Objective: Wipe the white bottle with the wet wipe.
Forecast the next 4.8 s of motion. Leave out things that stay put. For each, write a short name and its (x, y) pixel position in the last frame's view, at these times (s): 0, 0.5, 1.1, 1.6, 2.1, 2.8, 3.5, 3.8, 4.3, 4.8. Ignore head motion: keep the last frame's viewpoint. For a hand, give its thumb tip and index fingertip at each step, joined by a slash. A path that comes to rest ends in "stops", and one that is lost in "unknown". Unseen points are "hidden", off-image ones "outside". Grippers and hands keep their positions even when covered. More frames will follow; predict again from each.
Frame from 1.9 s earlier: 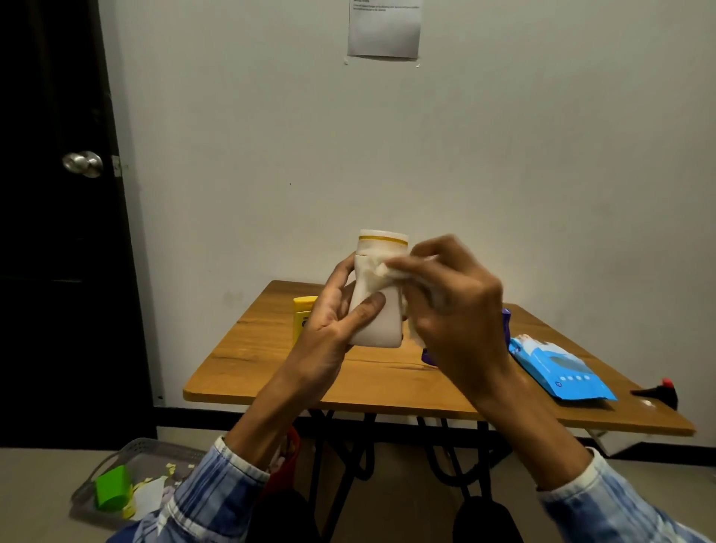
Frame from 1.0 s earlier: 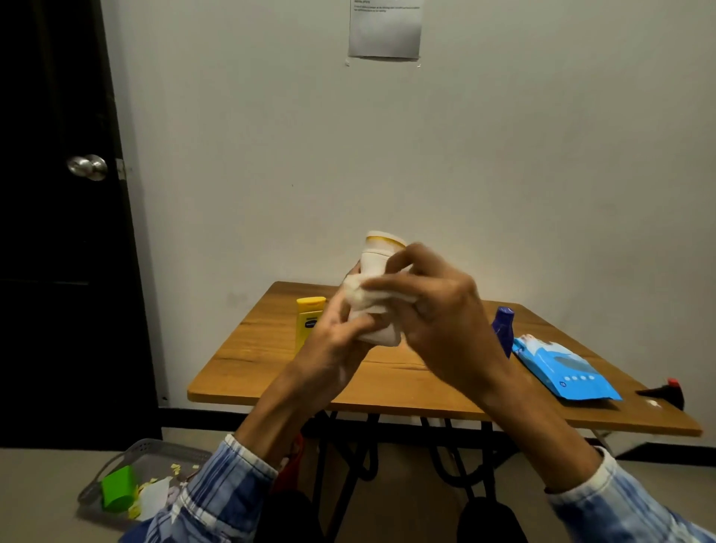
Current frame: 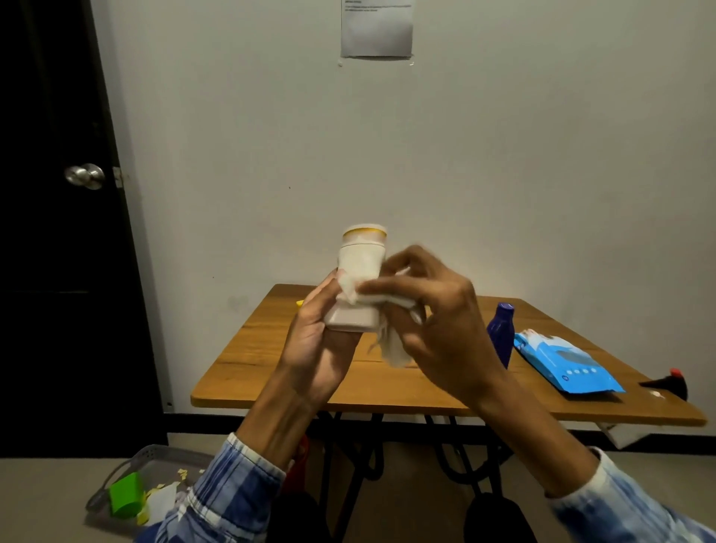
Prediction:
white bottle with gold-striped cap: (359, 277) (350, 282) (359, 285) (365, 287) (376, 285) (343, 289) (340, 286) (368, 286) (379, 299) (377, 303)
white wet wipe: (383, 310) (387, 354) (351, 305) (384, 309) (384, 263) (347, 329) (386, 312) (378, 300) (409, 293) (377, 294)
left hand: (343, 273)/(367, 266) (343, 275)/(344, 257) (345, 282)/(379, 281) (359, 285)/(363, 261) (346, 275)/(369, 258) (327, 274)/(371, 285) (325, 279)/(356, 274) (359, 285)/(375, 264) (378, 290)/(382, 264) (387, 312)/(375, 268)
right hand: (380, 302)/(367, 281) (386, 336)/(367, 326) (374, 313)/(366, 294) (389, 292)/(381, 277) (387, 266)/(383, 245) (364, 330)/(351, 316) (397, 308)/(392, 295) (392, 294)/(385, 276) (421, 282)/(415, 255) (387, 293)/(382, 282)

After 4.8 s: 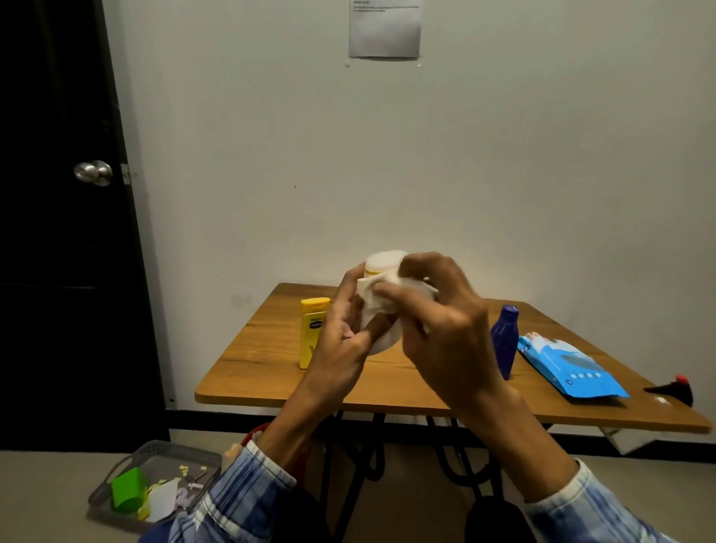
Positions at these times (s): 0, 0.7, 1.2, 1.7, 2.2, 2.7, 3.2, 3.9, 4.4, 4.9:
white bottle with gold-striped cap: (383, 302) (375, 287) (373, 274) (374, 278) (375, 282) (371, 283) (369, 315) (362, 324) (396, 296) (391, 291)
white wet wipe: (383, 293) (443, 278) (365, 310) (367, 305) (448, 283) (396, 323) (421, 308) (354, 318) (417, 284) (403, 258)
left hand: (393, 312)/(381, 268) (390, 303)/(382, 254) (370, 315)/(380, 258) (376, 313)/(389, 265) (390, 302)/(379, 255) (366, 294)/(360, 264) (335, 278)/(389, 271) (343, 274)/(345, 272) (396, 302)/(366, 247) (394, 300)/(360, 245)
right hand: (393, 293)/(388, 282) (450, 257)/(447, 231) (382, 305)/(373, 293) (390, 295)/(380, 281) (462, 280)/(452, 259) (400, 309)/(388, 285) (431, 288)/(421, 269) (373, 315)/(369, 296) (431, 284)/(426, 259) (424, 274)/(415, 252)

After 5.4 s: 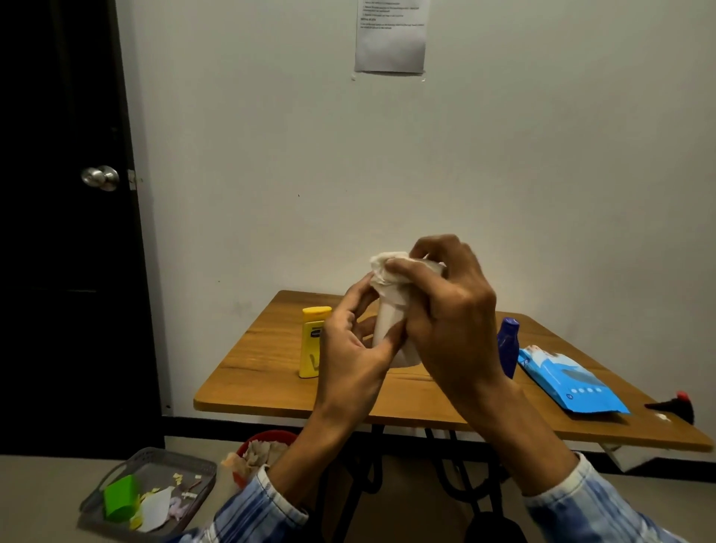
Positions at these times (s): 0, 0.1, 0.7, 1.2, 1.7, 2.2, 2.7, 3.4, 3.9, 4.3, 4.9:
white bottle with gold-striped cap: (394, 316) (388, 301) (398, 304) (400, 306) (387, 306) (390, 306) (390, 306) (371, 296) (363, 295) (354, 300) (371, 304)
white wet wipe: (394, 275) (369, 297) (412, 274) (408, 274) (383, 283) (396, 290) (386, 286) (356, 334) (384, 302) (376, 345) (361, 352)
left hand: (405, 323)/(381, 271) (399, 324)/(382, 277) (402, 316)/(374, 263) (402, 316)/(377, 265) (395, 315)/(372, 267) (394, 315)/(375, 271) (390, 306)/(375, 266) (324, 290)/(360, 272) (343, 296)/(358, 277) (329, 293)/(358, 285) (334, 286)/(376, 284)
right hand: (398, 282)/(399, 261) (372, 311)/(376, 284) (426, 279)/(425, 256) (422, 281)/(419, 261) (396, 286)/(393, 267) (412, 292)/(404, 276) (405, 290)/(400, 273) (367, 334)/(354, 317) (395, 305)/(388, 286) (382, 343)/(372, 320) (368, 358)/(359, 340)

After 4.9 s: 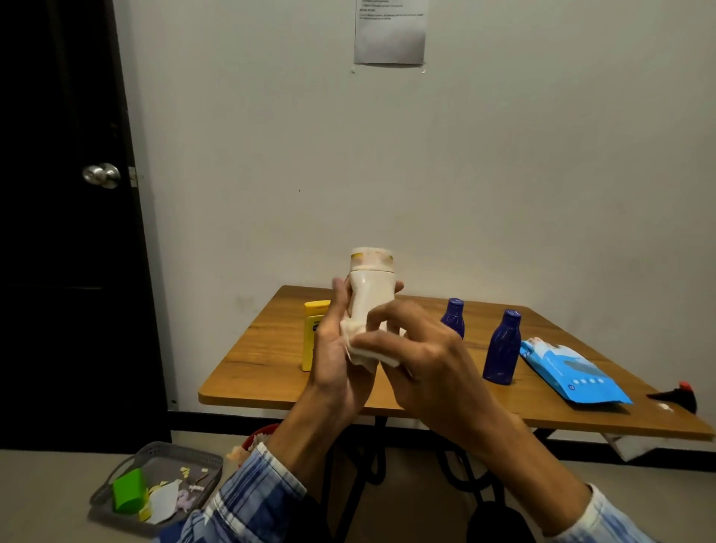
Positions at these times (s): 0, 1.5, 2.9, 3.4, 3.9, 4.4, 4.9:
white bottle with gold-striped cap: (373, 297) (388, 302) (375, 315) (386, 322) (383, 329) (379, 332) (375, 331)
white wet wipe: (364, 344) (436, 284) (419, 293) (390, 318) (381, 368) (434, 348) (441, 360)
left hand: (335, 278)/(378, 276) (403, 314)/(397, 273) (386, 310)/(375, 291) (352, 303)/(380, 291) (383, 319)/(392, 313) (383, 329)/(380, 312) (373, 330)/(369, 312)
right hand: (371, 350)/(362, 332) (439, 273)/(426, 256) (424, 290)/(413, 272) (396, 316)/(386, 307) (385, 381)/(369, 368) (447, 352)/(429, 342) (450, 365)/(433, 352)

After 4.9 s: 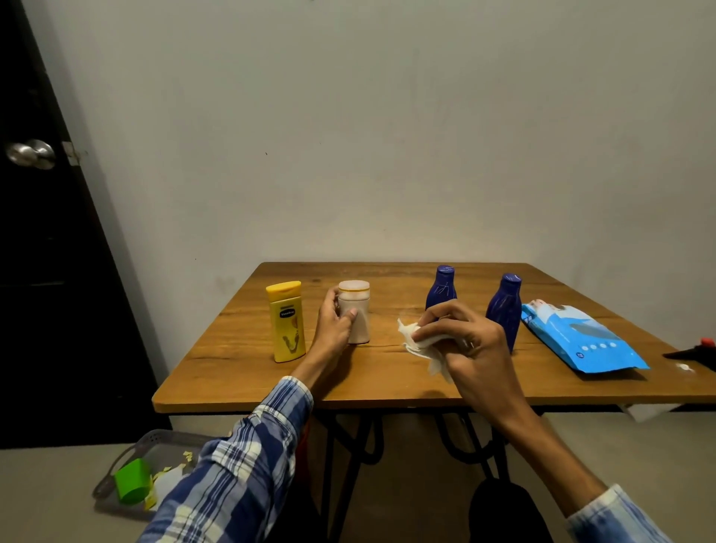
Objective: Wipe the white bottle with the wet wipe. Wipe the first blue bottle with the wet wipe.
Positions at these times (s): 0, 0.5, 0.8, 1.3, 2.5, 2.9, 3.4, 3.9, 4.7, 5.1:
white bottle with gold-striped cap: (354, 311) (350, 306) (345, 306) (342, 298) stops
white wet wipe: (426, 345) (428, 345) (428, 343) (453, 337) (508, 319) (452, 314) (385, 279) (335, 348) (351, 351) (343, 390)
dark blue bottle: (442, 292) (442, 292) (442, 292) (442, 292) (433, 317) (383, 355) (363, 364) (348, 345) (340, 352) (334, 345)
left hand: (353, 309)/(347, 289) (345, 311)/(338, 287) (341, 316)/(329, 280) (370, 302)/(341, 257) (431, 310)/(424, 297) (370, 315)/(422, 314) (355, 314)/(400, 329) (318, 287)/(395, 300) (324, 297)/(391, 325) (320, 291)/(383, 308)
right hand: (438, 349)/(415, 337) (440, 349)/(420, 338) (439, 350)/(419, 338) (461, 339)/(442, 325) (502, 310)/(500, 294) (451, 302)/(450, 269) (404, 285)/(394, 259) (346, 369)/(336, 345) (378, 349)/(360, 334) (368, 379)/(344, 371)

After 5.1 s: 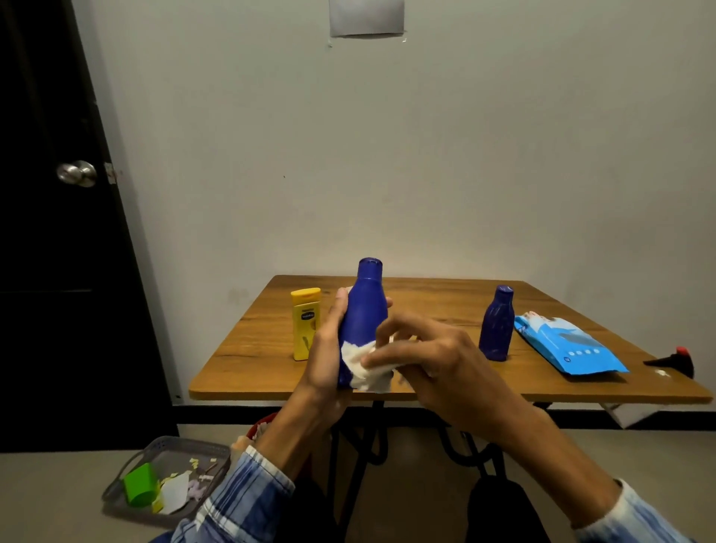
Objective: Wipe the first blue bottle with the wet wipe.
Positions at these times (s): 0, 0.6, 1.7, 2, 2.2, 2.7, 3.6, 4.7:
white wet wipe: (367, 365) (352, 340) (353, 359) (369, 344) (433, 311) (411, 301) (467, 291) (381, 308)
dark blue bottle: (365, 324) (359, 313) (357, 313) (374, 319) (381, 327) (373, 321) (375, 316) (362, 332)
left hand: (348, 288)/(397, 304) (343, 282)/(386, 297) (344, 288)/(380, 293) (359, 300)/(393, 305) (394, 320)/(379, 290) (402, 337)/(380, 284) (400, 334)/(377, 281) (398, 333)/(377, 293)
right hand: (386, 356)/(367, 351) (363, 348)/(351, 330) (367, 361)/(357, 341) (385, 347)/(371, 325) (438, 300)/(426, 276) (416, 301)/(403, 282) (466, 267)/(455, 246) (399, 307)/(392, 287)

